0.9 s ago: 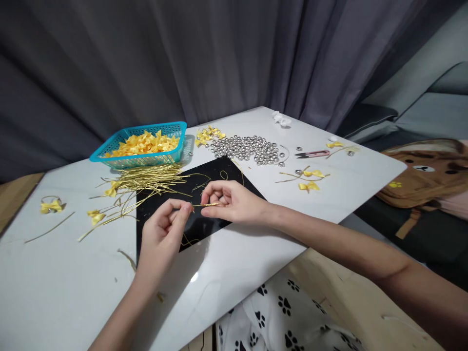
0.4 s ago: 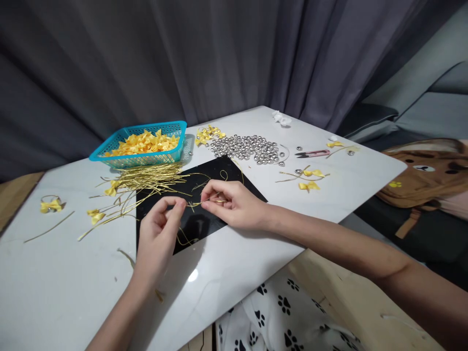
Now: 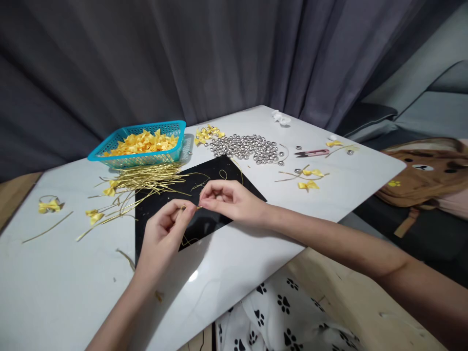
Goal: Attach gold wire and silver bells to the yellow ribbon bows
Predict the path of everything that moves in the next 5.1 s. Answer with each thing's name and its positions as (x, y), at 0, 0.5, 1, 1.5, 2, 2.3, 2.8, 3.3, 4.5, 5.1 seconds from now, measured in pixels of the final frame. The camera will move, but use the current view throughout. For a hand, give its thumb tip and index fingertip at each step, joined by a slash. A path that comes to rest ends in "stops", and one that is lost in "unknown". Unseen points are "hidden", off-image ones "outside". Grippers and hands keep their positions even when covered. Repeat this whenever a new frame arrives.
thin gold wire: (198, 207) (200, 207) (204, 210) (206, 211) (205, 212) (205, 212) (208, 208) (212, 207) (211, 211) (210, 213)
left hand: (194, 206)/(195, 212) (194, 207)/(195, 214) (200, 214)/(200, 215) (198, 217)/(198, 220) (199, 218)/(199, 221) (199, 218)/(199, 220) (197, 218)/(198, 220) (199, 218)/(199, 211) (195, 220)/(199, 221) (193, 223)/(198, 223)
right hand: (198, 205)/(204, 206) (195, 205)/(201, 204) (201, 203)/(207, 205) (202, 203)/(210, 204) (200, 204)/(205, 206) (199, 204)/(206, 205) (205, 197)/(210, 199) (204, 195)/(210, 197) (200, 195)/(207, 204) (197, 201)/(204, 210)

